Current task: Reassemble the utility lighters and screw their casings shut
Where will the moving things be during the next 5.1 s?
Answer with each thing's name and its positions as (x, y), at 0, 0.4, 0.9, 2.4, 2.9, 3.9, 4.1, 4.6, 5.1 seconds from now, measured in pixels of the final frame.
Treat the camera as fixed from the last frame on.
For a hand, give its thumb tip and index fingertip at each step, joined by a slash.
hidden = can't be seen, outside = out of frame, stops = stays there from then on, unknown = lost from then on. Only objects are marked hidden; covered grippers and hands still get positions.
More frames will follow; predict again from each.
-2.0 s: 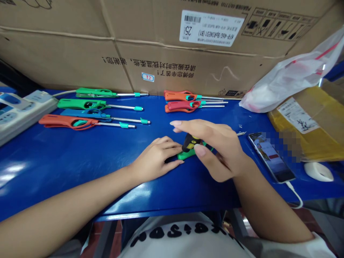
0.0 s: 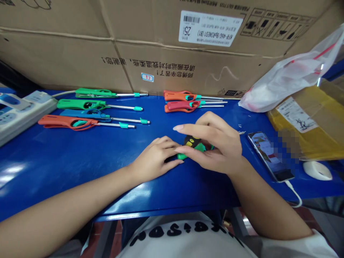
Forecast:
black and yellow screwdriver: (193, 143) (196, 145) (194, 146) (192, 143) (193, 149) (189, 147) (189, 147) (192, 150) (224, 114)
green utility lighter: (187, 154) (186, 155) (186, 155) (187, 153) (185, 156) (186, 155) (185, 155) (184, 157) (185, 144)
left hand: (182, 160)/(186, 153) (182, 160)/(186, 153) (182, 160)/(186, 153) (182, 161)/(186, 153) (182, 159)/(185, 154) (183, 160)/(188, 152) (183, 161)/(187, 154) (183, 160)/(186, 154) (167, 152)/(176, 141)
right hand: (180, 147)/(176, 132) (179, 152)/(174, 133) (178, 152)/(173, 133) (191, 146)/(175, 130) (176, 151)/(173, 140) (193, 151)/(169, 137) (187, 150)/(170, 140) (180, 150)/(171, 142) (222, 118)/(219, 95)

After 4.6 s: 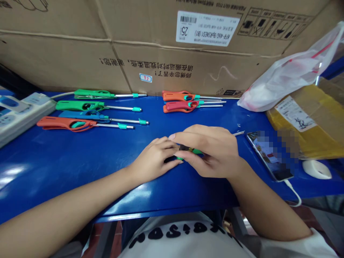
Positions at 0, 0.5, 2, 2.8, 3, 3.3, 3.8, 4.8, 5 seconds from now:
black and yellow screwdriver: (189, 150) (223, 113) (213, 140) (217, 133) stops
green utility lighter: (183, 157) (185, 143) (191, 93) (196, 103) (196, 105) stops
red utility lighter: (180, 107) (180, 107) (180, 107) (190, 114) (190, 115) (190, 116) (191, 116) (190, 115) (186, 115)
left hand: (181, 160)/(185, 154) (166, 153)/(175, 141) (179, 98)/(179, 93) (187, 113)/(185, 100) (186, 116)/(186, 103) (184, 117)/(186, 104) (186, 117)/(187, 107) (183, 115)/(184, 104) (180, 110)/(183, 107)
right hand: (177, 151)/(168, 142) (220, 118)/(215, 95) (218, 144)/(209, 140) (222, 138)/(213, 132) stops

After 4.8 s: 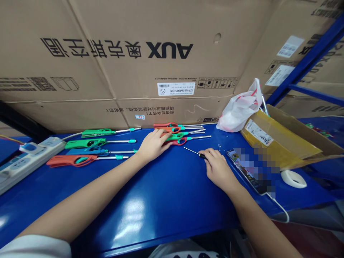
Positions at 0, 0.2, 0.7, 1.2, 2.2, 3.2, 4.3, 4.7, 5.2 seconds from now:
green utility lighter: (177, 136) (177, 135) (174, 132) (174, 133) (170, 134) stops
orange lighter casing half: (71, 161) (71, 161) (71, 161) (71, 161) (147, 168) (167, 167) (167, 162) (169, 158) (168, 186)
orange lighter casing half: hidden hidden hidden hidden hidden (164, 185) (170, 184) (170, 183) (167, 167)
metal lighter nozzle with wires: (111, 158) (111, 158) (111, 158) (111, 158) (178, 178) (204, 183) (191, 174) (188, 171) (191, 165)
left hand: (171, 143)/(171, 134) (168, 139)/(171, 136) (169, 136)/(170, 132) (169, 135)/(169, 132) (153, 175)/(162, 158) (158, 164)/(160, 166) (157, 169)/(160, 166) (162, 183)/(160, 175) (161, 174)/(159, 167)
right hand: (207, 160)/(198, 154) (208, 160)/(198, 154) (208, 160)/(198, 154) (208, 160)/(198, 154) (208, 160)/(199, 154) (183, 179)/(181, 177) (182, 166)/(178, 165) (185, 156)/(184, 159) (185, 172)/(187, 173)

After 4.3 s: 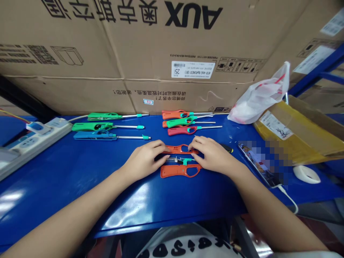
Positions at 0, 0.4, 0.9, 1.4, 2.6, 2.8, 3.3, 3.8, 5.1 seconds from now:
orange lighter casing half: (177, 149) (180, 145) (182, 173) (183, 182) stops
orange lighter casing half: (180, 171) (181, 170) (177, 154) (176, 153) (180, 151) stops
metal lighter nozzle with wires: (203, 163) (199, 160) (201, 154) (203, 149) (209, 157) (210, 157) (209, 158) (206, 160) (204, 161)
clear lighter fuel tank: (171, 159) (171, 159) (171, 159) (173, 146) (178, 151) (178, 151) (178, 151) (178, 157) (172, 157)
left hand: (168, 155)/(170, 153) (174, 170)/(171, 162) (171, 161)/(169, 154) (168, 147)/(167, 147) (174, 152)/(175, 150) (173, 151)/(175, 149) (175, 153)/(175, 150) (178, 159)/(180, 157) (171, 156)/(170, 157)
right hand: (193, 154)/(189, 153) (196, 145)/(195, 147) (199, 160)/(201, 162) (194, 146)/(192, 144) (192, 151)/(190, 154) (192, 153)/(193, 155) (187, 154)/(188, 153) (187, 160)/(188, 164) (188, 161)/(187, 165)

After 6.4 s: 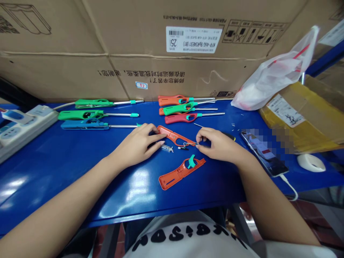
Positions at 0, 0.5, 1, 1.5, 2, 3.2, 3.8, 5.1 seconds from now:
orange lighter casing half: (180, 173) (180, 173) (180, 173) (179, 171) (177, 165) (177, 160) (178, 161) (181, 160)
metal lighter nozzle with wires: (207, 144) (207, 138) (206, 140) (207, 150) (208, 151) (211, 159) (209, 158) (213, 157)
teal lighter trigger: (191, 162) (191, 162) (191, 162) (188, 155) (193, 145) stops
left hand: (163, 143)/(167, 136) (163, 143)/(166, 136) (167, 145)/(168, 133) (172, 179)/(166, 172) (168, 171)/(165, 164) (168, 166)/(165, 162) (175, 166)/(172, 166) (177, 166)/(185, 164)
right hand: (199, 145)/(200, 145) (203, 140)/(202, 140) (198, 141)/(199, 142) (195, 152)/(194, 155) (206, 155)/(206, 152) (211, 160)/(200, 160) (204, 162)/(198, 155) (198, 163)/(199, 163)

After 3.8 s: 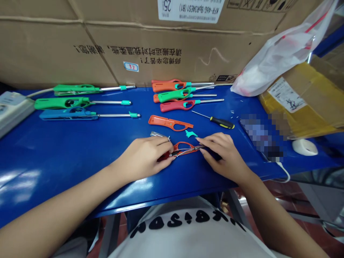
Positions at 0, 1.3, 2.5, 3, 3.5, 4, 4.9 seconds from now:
metal lighter nozzle with wires: (207, 146) (213, 145) (213, 144) (213, 144) (214, 144) (211, 146) (212, 146)
left hand: (172, 156)/(169, 155) (175, 155)/(182, 153) (175, 157)/(174, 157) (175, 161)/(177, 160) (176, 155)/(180, 154) (174, 148)/(182, 144) (174, 147)/(182, 144)
right hand: (203, 150)/(196, 143) (196, 152)/(197, 152) (198, 155)/(197, 154) (193, 158)/(196, 159) (192, 157)/(192, 150) (195, 145)/(193, 138) (194, 141)/(196, 144)

